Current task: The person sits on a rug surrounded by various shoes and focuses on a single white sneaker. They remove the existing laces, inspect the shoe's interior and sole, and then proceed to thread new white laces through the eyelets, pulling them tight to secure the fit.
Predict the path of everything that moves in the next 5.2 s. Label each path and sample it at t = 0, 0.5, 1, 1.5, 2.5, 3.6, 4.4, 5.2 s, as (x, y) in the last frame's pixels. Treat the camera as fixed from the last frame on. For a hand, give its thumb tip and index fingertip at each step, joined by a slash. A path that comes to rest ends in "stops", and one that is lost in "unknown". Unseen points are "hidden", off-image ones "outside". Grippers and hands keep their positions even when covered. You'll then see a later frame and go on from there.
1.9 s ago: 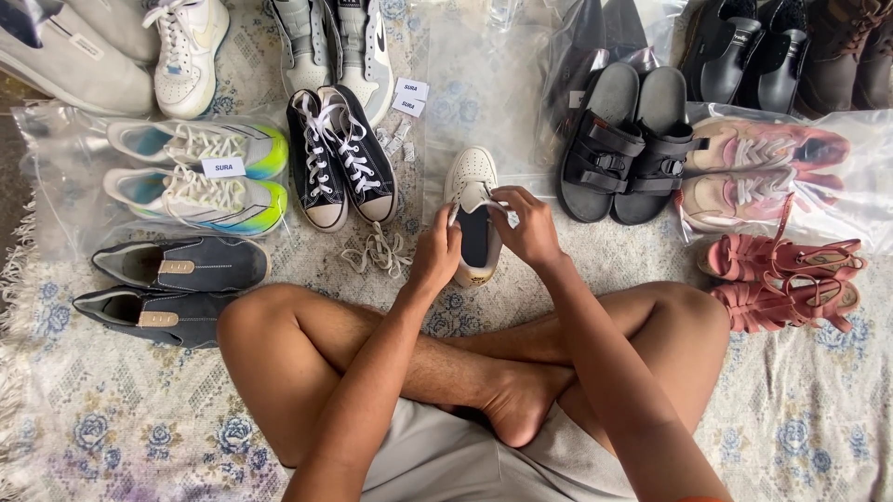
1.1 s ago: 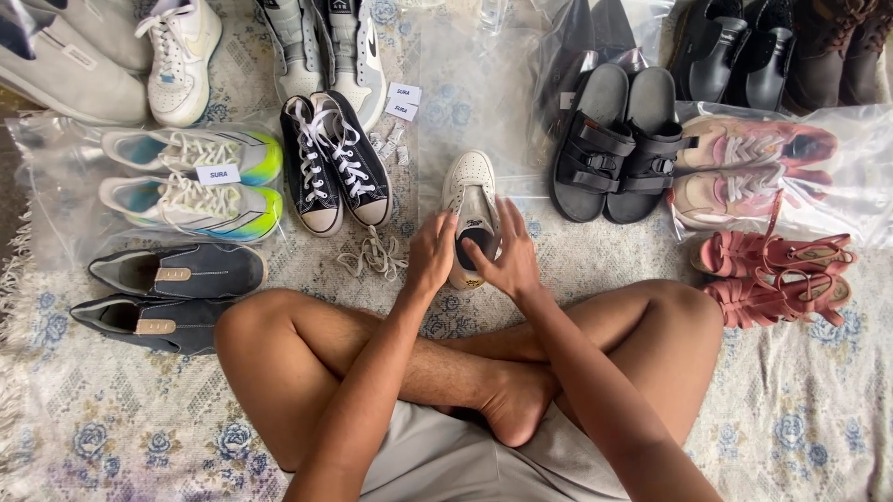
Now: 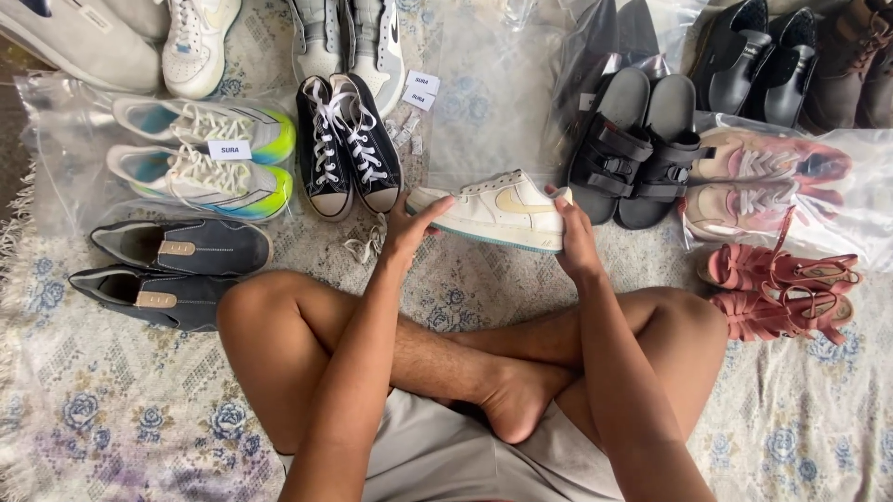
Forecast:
white Nike sneaker: (491, 213) (510, 206) (509, 193) (488, 195) (474, 208) stops
white shoelace: (367, 245) (367, 245) (367, 245) (367, 245) (390, 241) (471, 231) (467, 238) (474, 235)
left hand: (455, 197)/(432, 194) (477, 234)/(453, 206) (508, 265)/(485, 198) (504, 233)/(473, 179) (383, 238)/(376, 235) (450, 204)/(453, 204) (470, 219)/(472, 213) (465, 225)/(470, 234)
right hand: (560, 200)/(547, 185) (544, 199)/(583, 169) (480, 241)/(544, 169) (456, 244)/(512, 172) (454, 247)/(496, 188) (492, 233)/(489, 218) (472, 238)/(472, 230) (488, 235)/(487, 240)

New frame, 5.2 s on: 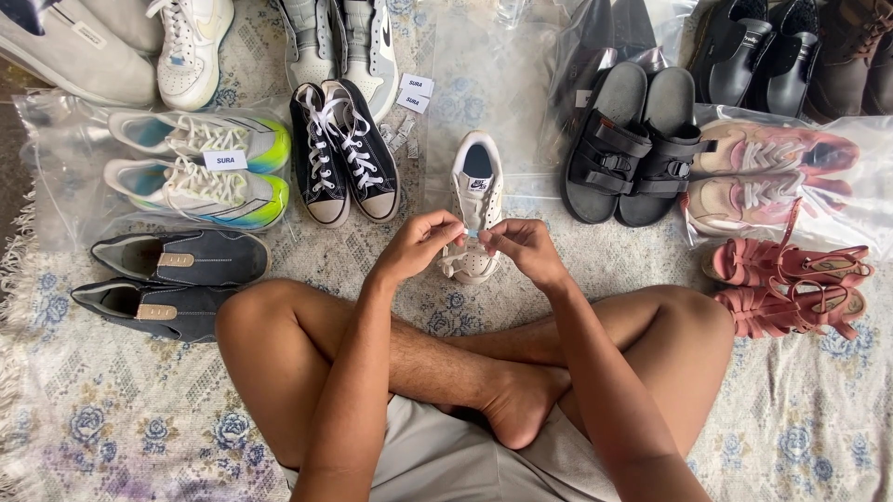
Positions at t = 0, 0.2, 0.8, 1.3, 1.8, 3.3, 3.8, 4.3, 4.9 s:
white shoelace: (469, 237) (474, 237) (445, 200) (429, 217) (459, 237) (479, 259) (472, 263) (494, 235) (513, 268)
left hand: (461, 226)/(466, 236) (453, 231)/(457, 245) (304, 205)/(307, 210) (261, 190)/(273, 206) (436, 225)/(438, 243) (446, 240)/(444, 255) (460, 253)/(458, 259) (420, 228)/(420, 240) (431, 220)/(435, 224)
right hand: (484, 235)/(483, 241) (496, 235)/(496, 245) (618, 215)/(612, 237) (633, 226)/(638, 244) (485, 220)/(454, 221) (498, 233)/(482, 226) (473, 261)/(472, 264) (552, 229)/(548, 239) (539, 204)/(548, 178)

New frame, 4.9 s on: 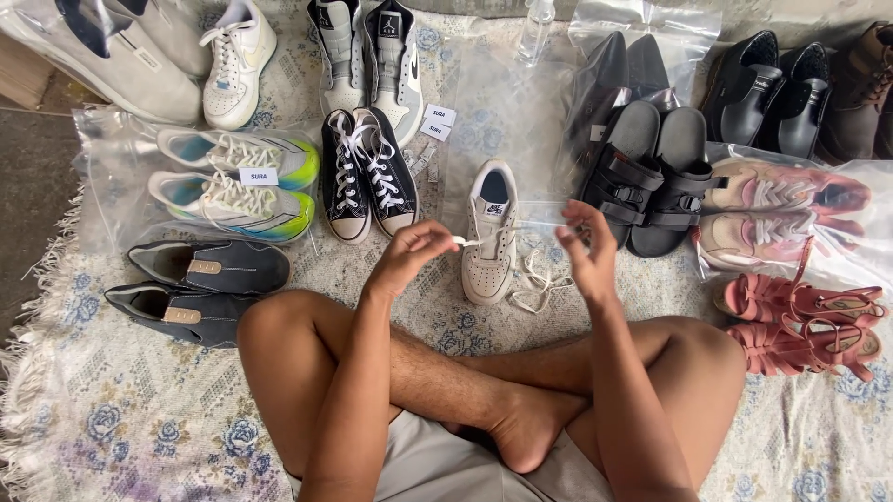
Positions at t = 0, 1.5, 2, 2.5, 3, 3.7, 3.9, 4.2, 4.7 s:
white shoelace: (530, 283) (493, 252) (511, 288) (461, 237) (496, 268) (462, 235) (461, 233) (484, 262) (476, 261)
left hand: (454, 238)/(457, 243) (417, 242)/(418, 243) (480, 255)/(477, 257) (393, 224)/(398, 223) (476, 250)/(487, 229) (414, 228)/(417, 223) (416, 230)/(416, 225) (469, 244)/(481, 234) (468, 250)/(468, 258)
right hand: (556, 229)/(566, 205) (512, 250)/(513, 262) (486, 252)/(483, 259) (503, 249)/(502, 261) (488, 246)/(484, 256) (502, 241)/(497, 253) (502, 240)/(496, 253) (487, 252)/(482, 263) (490, 262)/(489, 270)

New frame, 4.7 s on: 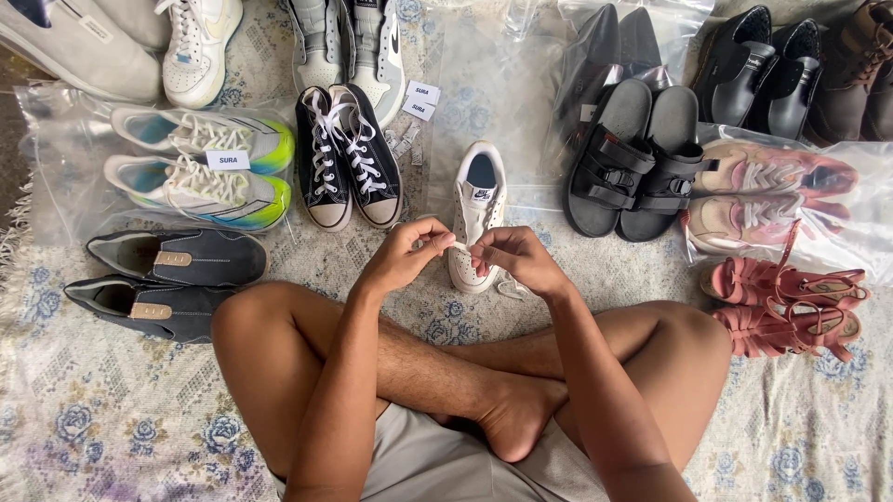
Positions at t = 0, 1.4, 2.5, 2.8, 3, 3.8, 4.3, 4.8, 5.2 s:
white shoelace: (462, 248) (467, 240) (466, 268) (464, 268) (460, 268) (468, 243) (451, 242) (434, 222) (451, 254)
left hand: (453, 238)/(453, 246) (424, 233)/(421, 237) (443, 281)/(435, 284) (421, 286)/(410, 289) (400, 290)/(390, 291) (469, 248)/(477, 244) (414, 242)/(408, 254) (374, 214)/(370, 227) (446, 239)/(458, 226)
right hand: (477, 250)/(475, 258) (515, 247)/(515, 251) (497, 266)/(501, 275) (514, 258)/(516, 268) (532, 255)/(533, 265) (478, 247)/(476, 255) (507, 249)/(506, 257) (523, 240)/(521, 247) (478, 253)/(475, 258)

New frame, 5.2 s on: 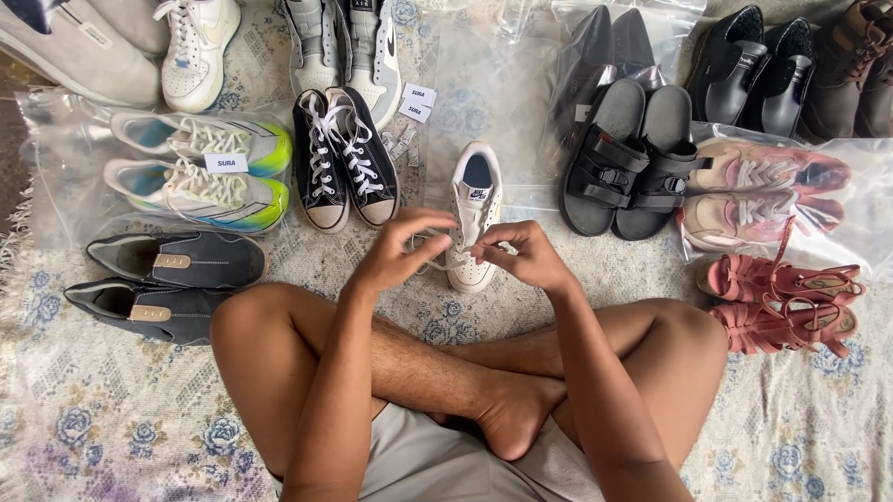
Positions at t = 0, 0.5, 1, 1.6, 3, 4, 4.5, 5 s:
white shoelace: (449, 254) (458, 253) (449, 242) (449, 231) (411, 239) (479, 247) (448, 247) (467, 248)
left hand: (445, 239)/(456, 226) (445, 252)/(440, 257) (423, 240)/(422, 245) (402, 230)/(400, 233) (478, 249)/(483, 253) (407, 247)/(423, 236) (443, 260)/(433, 264) (458, 262)/(459, 238)
right hand: (476, 252)/(473, 257) (482, 259)/(480, 265) (506, 252)/(504, 258) (546, 241)/(546, 250) (488, 249)/(482, 253) (563, 242)/(564, 238) (458, 258)/(450, 234) (480, 255)/(476, 243)

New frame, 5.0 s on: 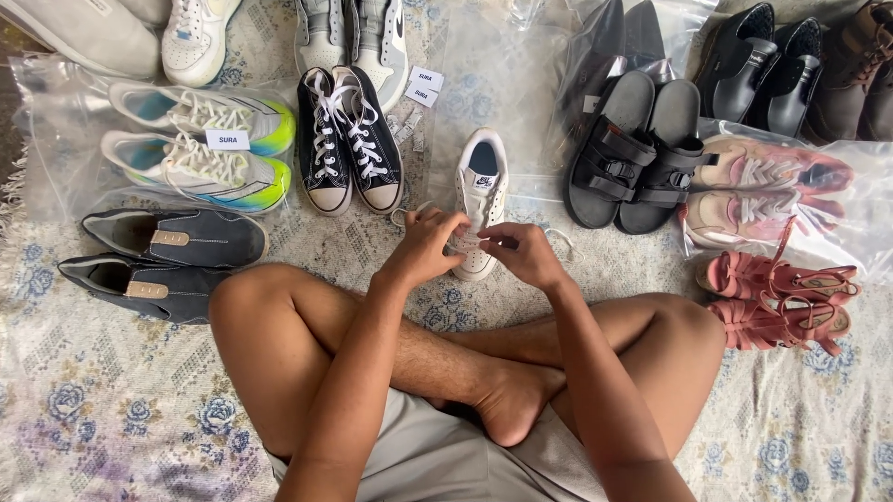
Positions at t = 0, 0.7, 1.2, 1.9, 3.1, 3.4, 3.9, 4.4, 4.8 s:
white shoelace: (472, 241) (478, 241) (471, 243) (479, 240) (489, 216) (478, 213) (450, 210) (478, 233) (477, 234)
left hand: (463, 255)/(464, 231) (459, 249)/(458, 244) (467, 245)/(470, 240) (473, 247)/(473, 252) (426, 207)/(431, 215) (384, 196)/(386, 208) (342, 196)/(336, 212) (400, 235)/(398, 236) (400, 231)/(398, 234)
right hand: (485, 248)/(481, 237) (498, 252)/(496, 231) (476, 250)/(474, 243) (493, 240)/(489, 247) (541, 219)/(537, 234) (552, 219)/(547, 235) (564, 211)/(561, 224) (572, 236)/(572, 242) (563, 240)/(563, 244)

